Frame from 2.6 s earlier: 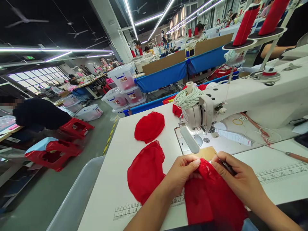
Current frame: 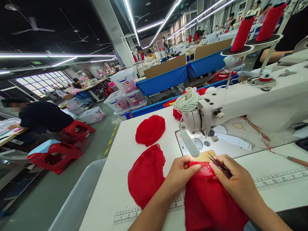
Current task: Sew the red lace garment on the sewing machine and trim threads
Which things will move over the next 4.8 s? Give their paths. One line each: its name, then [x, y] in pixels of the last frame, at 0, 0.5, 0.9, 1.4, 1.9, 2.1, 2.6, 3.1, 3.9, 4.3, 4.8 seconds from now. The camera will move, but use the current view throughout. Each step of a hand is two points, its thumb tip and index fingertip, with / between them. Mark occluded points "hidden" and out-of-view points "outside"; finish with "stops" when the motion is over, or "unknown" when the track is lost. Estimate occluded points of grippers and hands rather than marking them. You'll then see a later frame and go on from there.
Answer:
red-handled thread snips: [221, 167] [211, 168] [211, 167] [211, 167] [218, 173] [219, 171] [214, 168] [212, 168] [209, 167] [216, 169] [215, 167]
left hand: [207, 166]/[200, 169] [204, 165]/[202, 165] [204, 164]/[201, 166] [204, 164]/[201, 166] [207, 167]/[204, 169] [209, 172]/[204, 171] [204, 164]/[201, 167] [203, 164]/[200, 168] [205, 167]/[202, 170] [202, 162]/[197, 168] [202, 162]/[199, 166]
right hand: [213, 164]/[213, 167] [212, 174]/[207, 162] [212, 171]/[209, 160] [212, 172]/[207, 161] [208, 169]/[207, 157] [210, 168]/[210, 174] [214, 171]/[209, 159] [212, 172]/[208, 163] [211, 171]/[205, 162] [213, 169]/[208, 161] [213, 168]/[208, 162]

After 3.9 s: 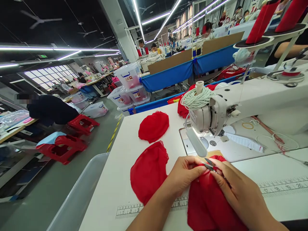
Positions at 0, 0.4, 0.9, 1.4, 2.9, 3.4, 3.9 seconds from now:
red lace garment: [211, 198] [213, 198] [212, 198] [212, 198] [215, 199] [217, 206] [216, 205]
red-handled thread snips: [216, 168] [224, 170] [223, 168] [225, 169] [257, 174] [223, 173] [223, 169]
left hand: [213, 168]/[208, 170] [210, 163]/[203, 168] [209, 163]/[205, 166] [209, 164]/[206, 166] [213, 170]/[209, 175] [210, 175]/[205, 165] [207, 174]/[199, 168]
right hand: [218, 172]/[212, 162] [221, 170]/[215, 162] [221, 169]/[215, 162] [222, 169]/[215, 162] [242, 165]/[242, 167] [210, 170]/[211, 174] [210, 166]/[209, 169]

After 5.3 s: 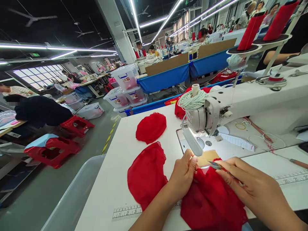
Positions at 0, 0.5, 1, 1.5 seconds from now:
red-handled thread snips: [221, 168] [214, 173] [243, 165] [274, 152]
left hand: [196, 157]/[194, 166] [197, 158]/[198, 167] [207, 165]/[198, 172] [199, 163]/[199, 170]
right hand: [222, 173]/[215, 165] [217, 176]/[213, 174] [226, 158]/[224, 163] [269, 157]/[271, 148]

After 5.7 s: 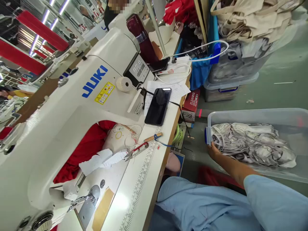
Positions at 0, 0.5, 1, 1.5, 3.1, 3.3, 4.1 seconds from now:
clear plastic bin of pale garments: hidden [284, 140] [262, 149] hidden hidden hidden hidden

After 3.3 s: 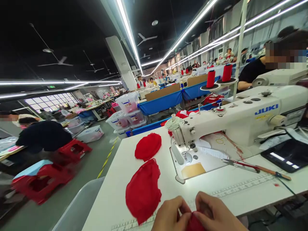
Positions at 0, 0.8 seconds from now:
red lace garment: [195, 223] [198, 186]
left hand: [187, 218]/[188, 219] [182, 164]/[185, 165]
right hand: [192, 216]/[200, 215] [193, 164]/[190, 170]

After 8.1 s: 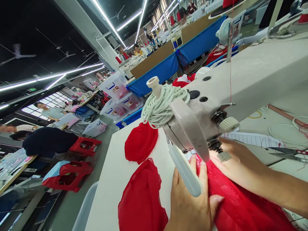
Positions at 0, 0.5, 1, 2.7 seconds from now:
red lace garment: [243, 207] [244, 207] [245, 208] [248, 214]
left hand: [219, 196]/[203, 164] [217, 193]/[202, 163] [220, 195]/[203, 162] [237, 216]/[213, 179]

